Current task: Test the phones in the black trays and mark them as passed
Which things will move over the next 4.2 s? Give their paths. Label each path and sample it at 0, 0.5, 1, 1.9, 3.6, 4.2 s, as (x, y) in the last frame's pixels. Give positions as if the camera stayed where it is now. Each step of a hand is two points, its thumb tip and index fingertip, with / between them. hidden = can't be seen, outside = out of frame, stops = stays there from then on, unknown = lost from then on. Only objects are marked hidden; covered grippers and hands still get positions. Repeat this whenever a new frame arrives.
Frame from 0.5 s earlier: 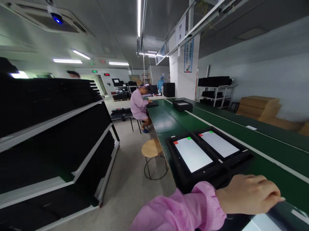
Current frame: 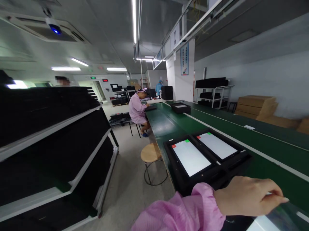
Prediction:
clear protective screen film: (287, 217) (308, 222) outside (269, 206) hidden outside
left hand: (280, 198)/(277, 197) (284, 205)/(282, 195) (280, 195)/(280, 198) (236, 198)/(239, 200) (243, 211)/(249, 224) (236, 199)/(244, 198)

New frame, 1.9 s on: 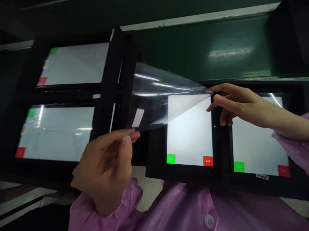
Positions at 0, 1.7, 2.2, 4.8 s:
clear protective screen film: (162, 96) hidden (191, 169) (173, 98)
left hand: (130, 135)/(135, 133) (149, 133)/(162, 132) (147, 117)/(154, 105) (174, 151)/(172, 135)

